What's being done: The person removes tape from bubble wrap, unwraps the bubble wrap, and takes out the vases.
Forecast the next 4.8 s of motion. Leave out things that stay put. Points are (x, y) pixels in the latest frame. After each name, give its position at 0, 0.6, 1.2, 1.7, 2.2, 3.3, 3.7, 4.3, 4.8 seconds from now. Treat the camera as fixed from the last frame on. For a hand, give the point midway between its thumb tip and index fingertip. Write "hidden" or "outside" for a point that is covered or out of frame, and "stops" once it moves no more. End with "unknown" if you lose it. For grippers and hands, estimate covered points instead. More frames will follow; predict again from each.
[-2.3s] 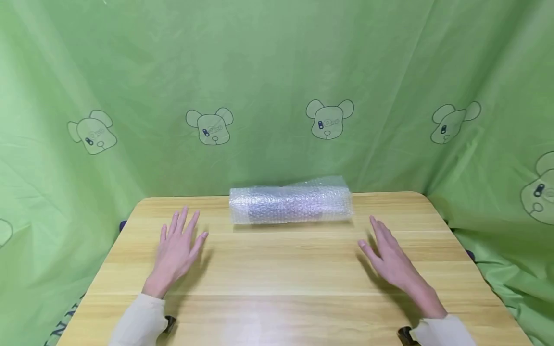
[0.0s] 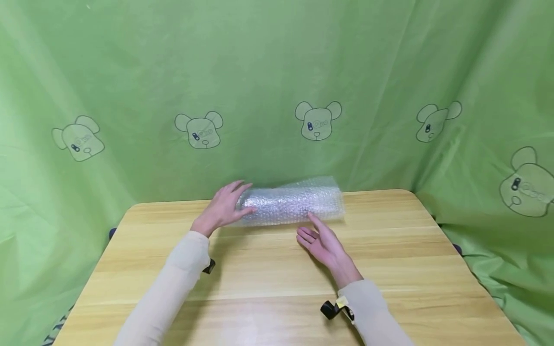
clear bubble wrap sheet: (285, 204) (285, 204) (284, 205) (284, 208) (283, 216) (278, 229) (275, 234) (281, 236) (284, 238)
ribbed pink-gray glass vase: (282, 207) (283, 207) (282, 207) (281, 211) (280, 219) (275, 234) (274, 238) (280, 240) (282, 243)
left hand: (268, 196) (271, 199) (271, 202) (271, 208) (271, 218) (270, 232) (270, 240) (279, 241) (290, 246)
right hand: (325, 215) (317, 213) (319, 209) (319, 208) (316, 208) (310, 208) (304, 209) (311, 205) (306, 211)

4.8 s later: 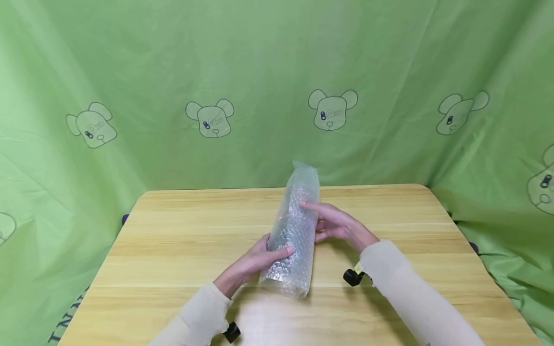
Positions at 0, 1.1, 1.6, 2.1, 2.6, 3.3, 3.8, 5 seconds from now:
left hand: (300, 239) (290, 238) (288, 225) (292, 216) stops
right hand: (316, 204) (310, 213) (312, 211) (317, 213) (323, 214) (301, 214) (293, 224) (292, 225)

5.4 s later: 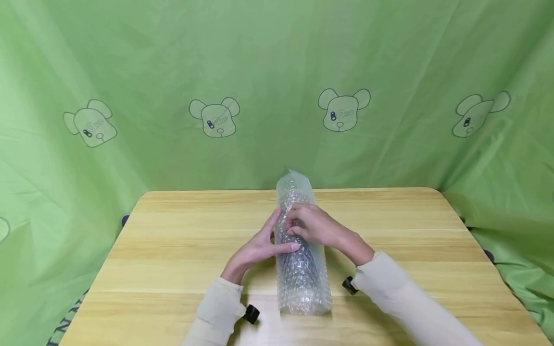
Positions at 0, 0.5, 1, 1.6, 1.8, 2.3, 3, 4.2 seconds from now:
clear bubble wrap sheet: (300, 245) (300, 245) (300, 244) (301, 244) (303, 244) (307, 243) (311, 245) (314, 246)
right hand: (301, 231) (304, 229) (311, 228) (325, 232) (332, 231) (352, 230) (371, 234) (381, 244)

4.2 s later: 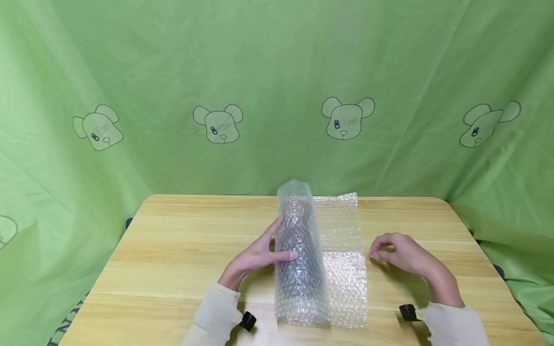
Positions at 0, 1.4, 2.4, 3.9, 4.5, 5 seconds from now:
right hand: (384, 254) (351, 250) (344, 268) stops

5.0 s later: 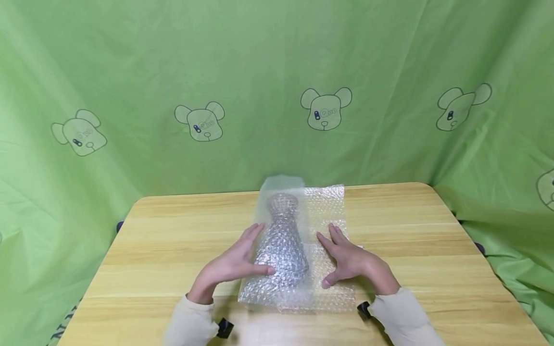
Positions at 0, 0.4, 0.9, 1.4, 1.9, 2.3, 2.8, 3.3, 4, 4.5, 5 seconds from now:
clear bubble wrap sheet: (295, 246) (291, 246) (292, 246) (293, 246) (286, 246) (279, 245) (269, 245) stops
left hand: (283, 243) (270, 248) (285, 255) (292, 258) (264, 246) (236, 236) (208, 232) (194, 240) (249, 234) (248, 237) (249, 246)

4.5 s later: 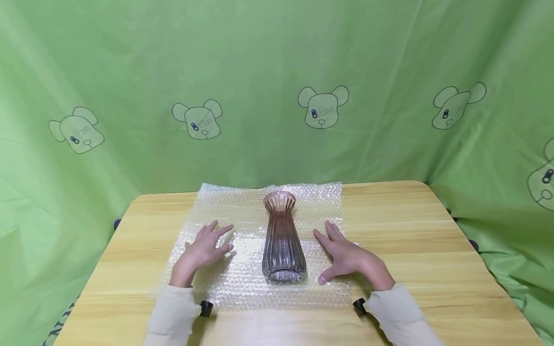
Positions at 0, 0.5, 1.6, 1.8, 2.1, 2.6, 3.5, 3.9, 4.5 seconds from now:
left hand: (246, 235) (247, 244) (245, 246) unknown

